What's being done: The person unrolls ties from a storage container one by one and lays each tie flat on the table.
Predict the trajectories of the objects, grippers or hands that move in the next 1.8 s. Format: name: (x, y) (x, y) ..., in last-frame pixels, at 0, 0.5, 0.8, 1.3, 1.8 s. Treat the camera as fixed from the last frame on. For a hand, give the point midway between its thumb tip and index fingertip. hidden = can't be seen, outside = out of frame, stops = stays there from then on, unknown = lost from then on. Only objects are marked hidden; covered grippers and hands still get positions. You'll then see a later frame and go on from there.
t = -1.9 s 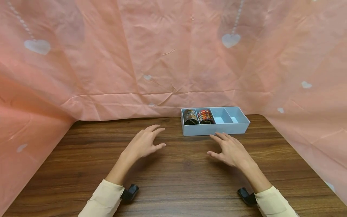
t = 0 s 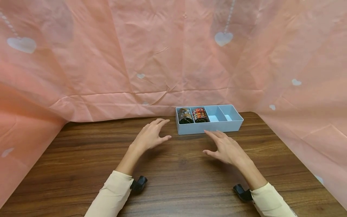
left hand: (173, 128) (176, 127) (177, 127) (180, 126) (182, 126)

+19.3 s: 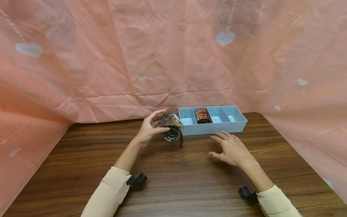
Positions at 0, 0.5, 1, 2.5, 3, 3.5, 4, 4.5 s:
brown floral rolled tie: (171, 128) (171, 130) (170, 133) (169, 144) (168, 149) (167, 152) (166, 157) (165, 160)
left hand: (170, 120) (170, 123) (169, 125) (169, 137) (169, 141) (169, 146) (168, 152) (168, 155)

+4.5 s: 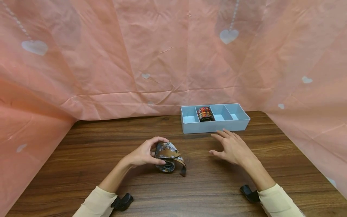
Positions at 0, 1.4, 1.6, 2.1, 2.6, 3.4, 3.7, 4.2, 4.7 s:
brown floral rolled tie: (168, 157) (171, 160) (172, 161) (174, 161) (175, 160) (176, 159) (176, 159) (179, 160) (182, 161)
left hand: (170, 152) (173, 156) (174, 157) (176, 156) (178, 156) (179, 153) (180, 153) (182, 156) (182, 156)
right hand: (214, 143) (206, 146) (205, 147) (190, 154) (182, 161) (180, 160) (181, 160) (185, 159) (189, 160)

